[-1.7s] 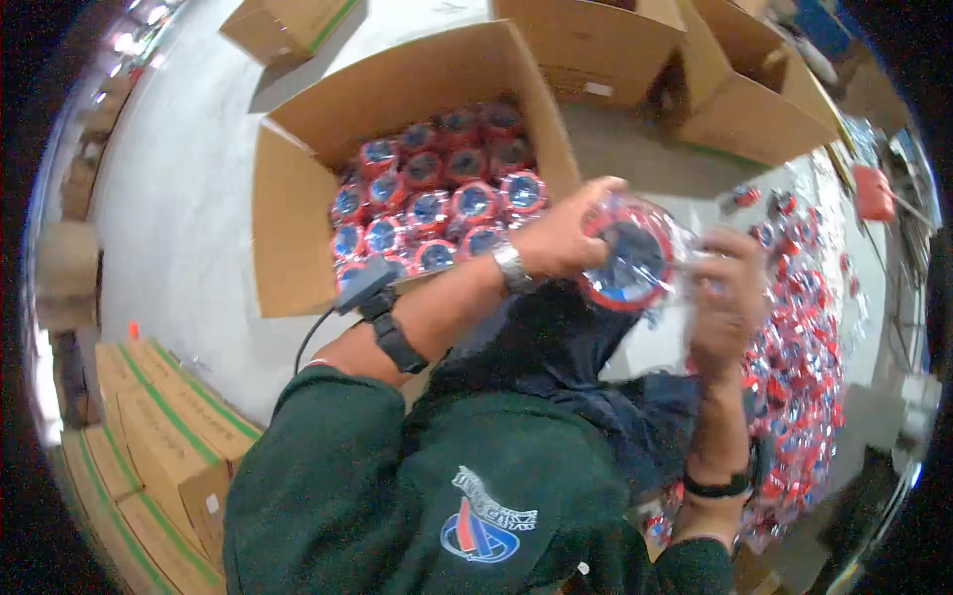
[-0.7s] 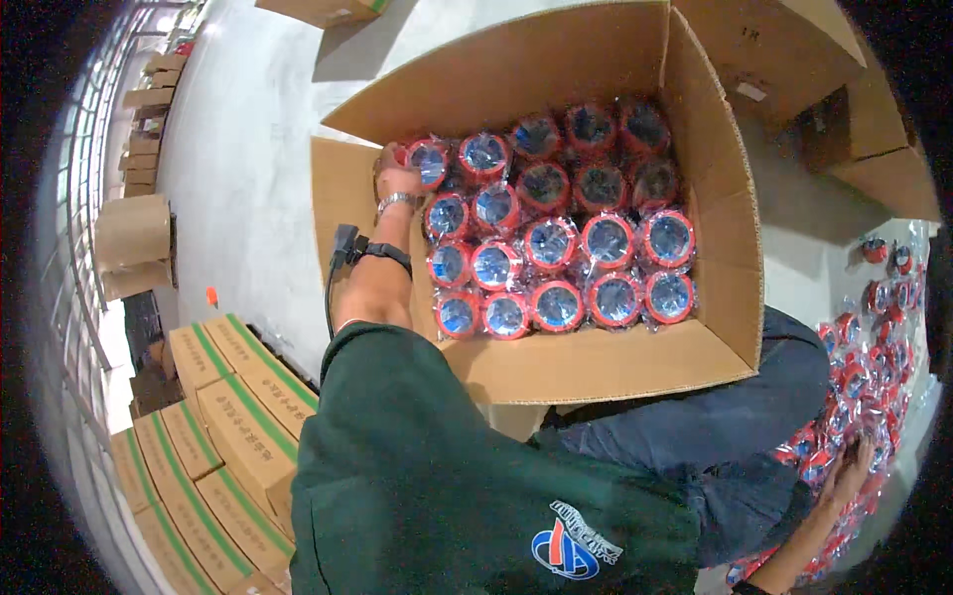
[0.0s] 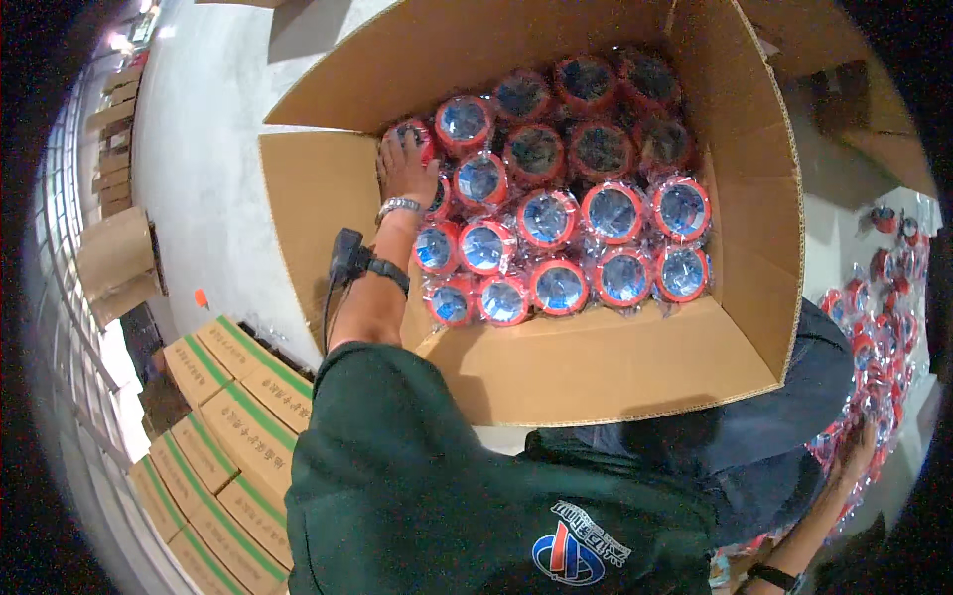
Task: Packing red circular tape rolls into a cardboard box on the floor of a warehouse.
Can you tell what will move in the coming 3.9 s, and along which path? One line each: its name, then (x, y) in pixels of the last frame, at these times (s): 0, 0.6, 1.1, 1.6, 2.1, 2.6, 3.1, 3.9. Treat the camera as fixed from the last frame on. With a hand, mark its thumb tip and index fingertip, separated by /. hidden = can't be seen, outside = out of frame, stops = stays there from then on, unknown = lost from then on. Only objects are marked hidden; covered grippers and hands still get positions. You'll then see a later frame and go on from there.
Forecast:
red tape roll in clear wrap: hidden hidden hidden (862, 356) (861, 353) (858, 404) hidden (862, 506)
red tape roll in clear wrap: hidden hidden hidden (860, 404) (832, 379) (839, 435) (867, 452) (781, 436)
left hand: (429, 159)/(406, 132) (477, 146)/(468, 113) (866, 155)/(881, 123) (852, 319)/(857, 283) (847, 353)/(846, 332) (845, 391)/(844, 389) (896, 439)/(905, 406) (854, 432)/(868, 390)
right hand: (871, 420)/(867, 409) (869, 426)/(871, 416) (855, 472)/(861, 463) (835, 444)/(833, 440) (835, 381)/(833, 381) (841, 452)/(842, 448) (835, 509)/(832, 506) unknown

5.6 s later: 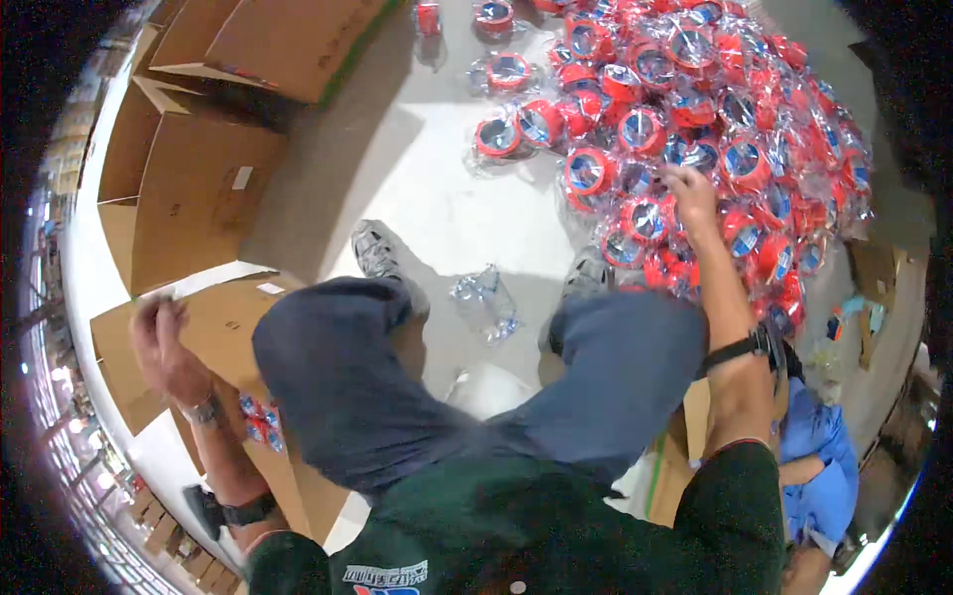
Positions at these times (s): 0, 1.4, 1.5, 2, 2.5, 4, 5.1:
red tape roll in clear wrap: (590, 171) (602, 210) (592, 204) (344, 424) (309, 477) hidden hidden
red tape roll in clear wrap: (640, 178) (603, 142) (592, 128) (265, 315) (232, 398) hidden hidden
red tape roll in clear wrap: (497, 135) (497, 135) (497, 135) (497, 135) (497, 135) (497, 135) (532, 165)
red tape roll in clear wrap: (539, 122) (539, 122) (539, 122) (539, 122) (539, 122) (539, 122) (558, 118)
left hand: (168, 306)/(164, 290) (590, 175)/(589, 167) (575, 165)/(571, 153) (290, 343)/(291, 311) (258, 418)/(263, 389) (270, 325)/(271, 329) (534, 136)/(533, 112)
right hand: (668, 175)/(668, 176) (625, 134)/(625, 132) (623, 120)/(620, 116) (252, 310)/(249, 305) (251, 425)/(240, 436) (541, 176)/(544, 174) (580, 132)/(578, 133)

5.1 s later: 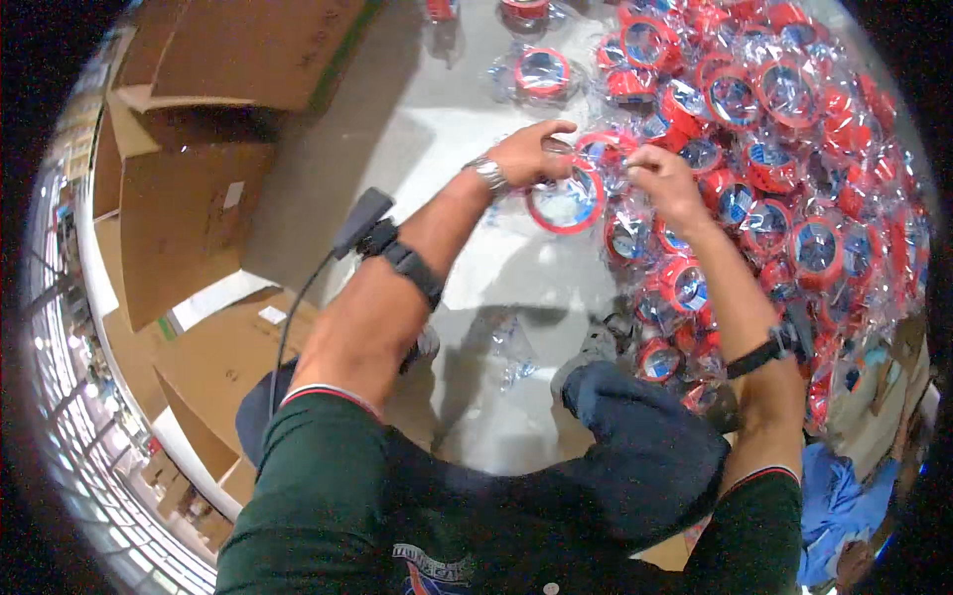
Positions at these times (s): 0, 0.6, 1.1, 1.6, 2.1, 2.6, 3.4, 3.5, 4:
red tape roll in clear wrap: (564, 196) (396, 489) (325, 545) (295, 440) (356, 402) hidden hidden hidden hidden
red tape roll in clear wrap: (603, 152) (333, 447) (236, 515) (254, 421) (314, 384) hidden hidden hidden hidden
red tape roll in clear wrap: hidden hidden hidden hidden (415, 196) (415, 196) (473, 195) (515, 180) (504, 237)
red tape roll in clear wrap: hidden hidden hidden hidden (514, 161) (514, 161) (514, 161) (523, 153) (438, 185)
left hand: (570, 175)/(571, 136) (325, 482)/(336, 452) (254, 542)/(268, 517) (264, 440)/(274, 438) (329, 395)/(334, 395) (170, 319)/(158, 288) (465, 196)/(451, 180) (510, 183)/(510, 168) (433, 192)/(439, 178)
right hand: (629, 174)/(627, 173) outside outside (386, 568)/(384, 560) (551, 427)/(559, 406) (635, 241)/(649, 239) (550, 151)/(550, 155) (556, 148)/(552, 151) (479, 102)/(474, 108)

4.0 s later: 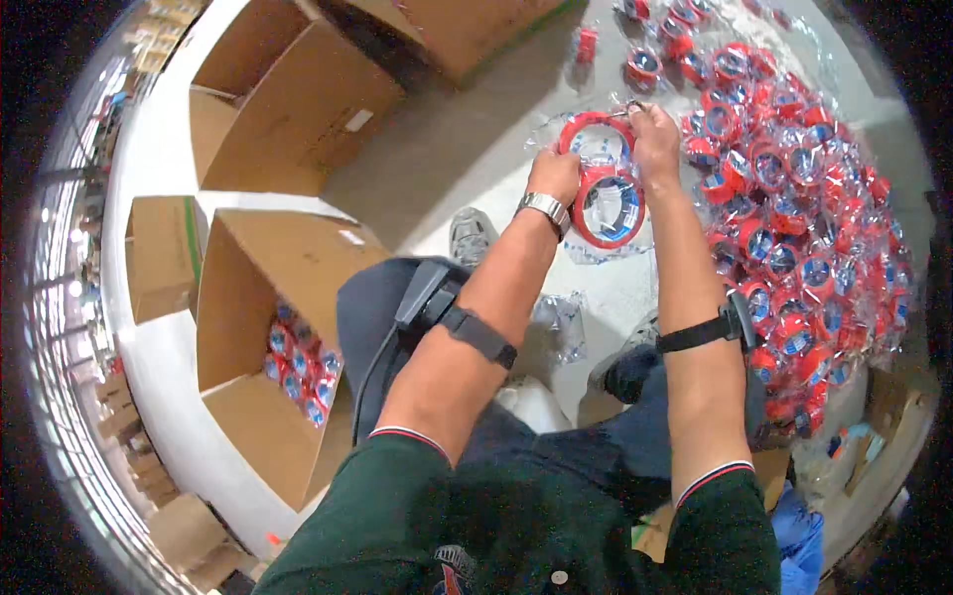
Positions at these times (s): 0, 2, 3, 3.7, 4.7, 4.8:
red tape roll in clear wrap: (608, 208) (331, 296) (293, 315) stops
red tape roll in clear wrap: (599, 144) (323, 268) (299, 279) hidden hidden hidden
left hand: (580, 154)/(577, 151) (308, 288)/(298, 295) (296, 299)/(293, 306) (329, 296)/(325, 287) (683, 271)/(680, 250) (702, 284)/(691, 264)
right hand: (631, 109)/(622, 113) (685, 240)/(677, 231) (662, 228)/(661, 219) (714, 255)/(709, 243) (749, 291)/(749, 292) (752, 296)/(752, 297)

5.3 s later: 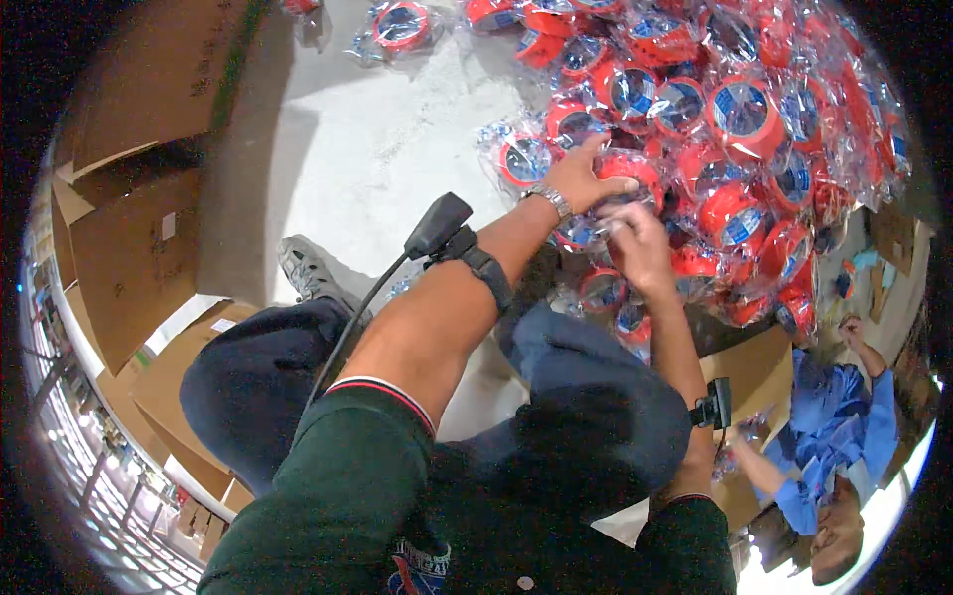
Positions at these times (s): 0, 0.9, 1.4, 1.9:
red tape roll in clear wrap: (627, 180) (178, 252) (210, 562) (179, 507)
red tape roll in clear wrap: (603, 231) (287, 362) (308, 477) (255, 498)
left hand: (634, 191)/(610, 155) (220, 233)/(271, 215) (213, 435)/(245, 416) (211, 476)/(201, 463)
right hand: (617, 230)/(611, 222) (263, 447)/(254, 448) (213, 565)/(198, 552) (214, 473)/(207, 452)

